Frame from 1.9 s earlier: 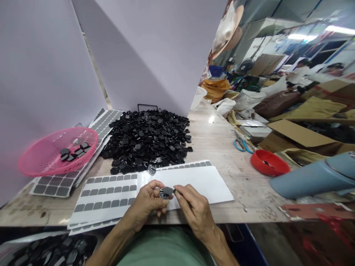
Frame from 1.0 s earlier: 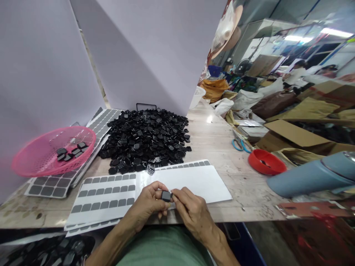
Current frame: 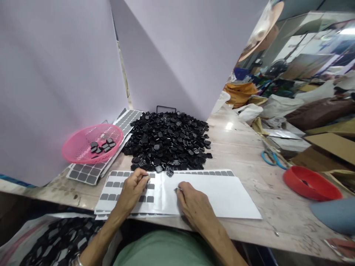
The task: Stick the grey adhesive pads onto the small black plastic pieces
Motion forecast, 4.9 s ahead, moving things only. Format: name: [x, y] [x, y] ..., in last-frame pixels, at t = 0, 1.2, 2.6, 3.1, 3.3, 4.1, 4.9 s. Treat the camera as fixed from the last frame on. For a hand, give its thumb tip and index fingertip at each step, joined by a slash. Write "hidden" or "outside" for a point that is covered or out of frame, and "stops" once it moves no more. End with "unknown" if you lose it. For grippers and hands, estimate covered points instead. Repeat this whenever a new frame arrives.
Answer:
small black plastic piece: [169, 172] [170, 171] hidden hidden hidden [177, 205] [186, 204]
grey adhesive pad: hidden [183, 210] hidden hidden hidden [190, 230] [189, 202]
left hand: [147, 176]/[147, 176] [165, 168]/[160, 170] unknown
right hand: [182, 190]/[179, 192] [190, 207]/[192, 215] unknown

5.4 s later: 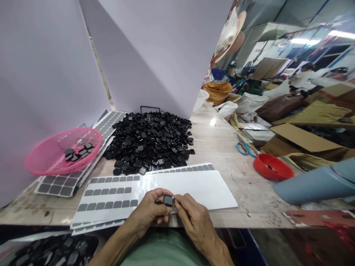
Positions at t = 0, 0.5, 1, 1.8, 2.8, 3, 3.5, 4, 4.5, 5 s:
small black plastic piece: hidden hidden hidden hidden [123, 166] [147, 195] [155, 197] [159, 199] [158, 199] hidden
grey adhesive pad: hidden hidden hidden [138, 173] [157, 196] [148, 206] [157, 215] [161, 196] [158, 198] hidden
left hand: [171, 211]/[173, 196] [156, 190]/[157, 193] [134, 196]/[139, 198] [127, 191]/[134, 192] [126, 170]/[125, 168] [149, 182]/[146, 186] [160, 205]/[160, 191] [162, 207]/[163, 192] [161, 208]/[163, 193] [146, 187]/[147, 186]
right hand: [179, 203]/[171, 199] [173, 197]/[168, 199] [150, 179]/[149, 180] [143, 171]/[147, 178] [162, 193]/[159, 188] [155, 201]/[150, 189] [165, 209]/[157, 198] [170, 197]/[163, 192] [169, 200]/[162, 199] [164, 197]/[159, 199]

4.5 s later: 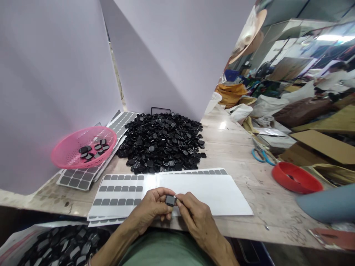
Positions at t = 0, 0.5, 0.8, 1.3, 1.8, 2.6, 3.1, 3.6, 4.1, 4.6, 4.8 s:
small black plastic piece: hidden hidden hidden hidden [136, 168] [166, 196] [169, 198] stops
grey adhesive pad: hidden hidden hidden hidden [163, 209] [164, 211] [164, 231] [176, 196] [172, 198] [170, 199] hidden
left hand: [174, 210]/[175, 195] [159, 187]/[159, 187] [148, 184]/[149, 184] [151, 186]/[151, 185] [140, 172]/[139, 167] [169, 199]/[169, 192] [174, 216]/[175, 198] [174, 208]/[176, 195] [175, 209]/[177, 195] [174, 209]/[175, 195] [173, 196]/[174, 196]
right hand: [181, 202]/[174, 201] [176, 199]/[171, 200] [166, 201]/[163, 203] [152, 203]/[150, 204] [168, 206]/[173, 215] [171, 209]/[164, 192] [175, 228]/[161, 204] [185, 199]/[179, 190] [183, 201]/[176, 200] [181, 201]/[175, 203] [178, 201]/[173, 204]

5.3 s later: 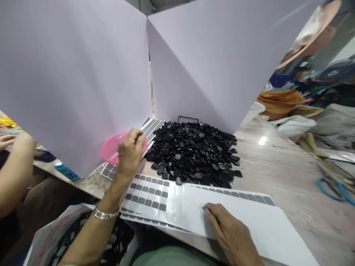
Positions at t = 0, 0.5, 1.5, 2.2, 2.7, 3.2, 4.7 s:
small black plastic piece: hidden hidden hidden [187, 189] [193, 208] [202, 236] hidden
grey adhesive pad: hidden hidden [188, 202] [201, 221] hidden hidden hidden
white backing sheet with grey pads: [191, 209] [193, 212] [201, 214] stops
left hand: [144, 136]/[144, 132] [170, 227]/[170, 198] [184, 254]/[182, 204] [190, 189]/[190, 194] unknown
right hand: [211, 211]/[206, 209] [182, 197]/[180, 200] [195, 200]/[197, 210] [213, 223]/[204, 211] unknown

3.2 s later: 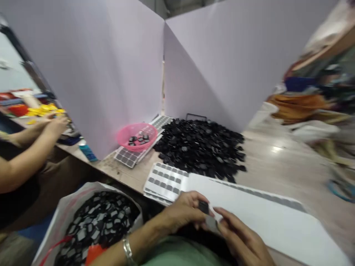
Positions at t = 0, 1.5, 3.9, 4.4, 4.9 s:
small black plastic piece: hidden hidden [191, 175] [196, 188] [202, 203]
left hand: [212, 222]/[210, 204] [219, 210]/[215, 214] [188, 173]/[187, 178] unknown

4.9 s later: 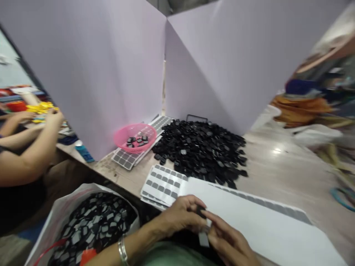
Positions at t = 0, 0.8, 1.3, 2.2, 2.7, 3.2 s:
grey adhesive pad: hidden [209, 211] [207, 210] [203, 206] hidden hidden
white backing sheet with grey pads: [206, 201] [206, 201] [206, 201] [206, 201] [219, 197] [210, 193]
left hand: [208, 225]/[206, 208] [209, 223]/[211, 210] [210, 221]/[212, 208] [207, 205]/[206, 205] [182, 188]/[186, 190] [182, 194]/[190, 195]

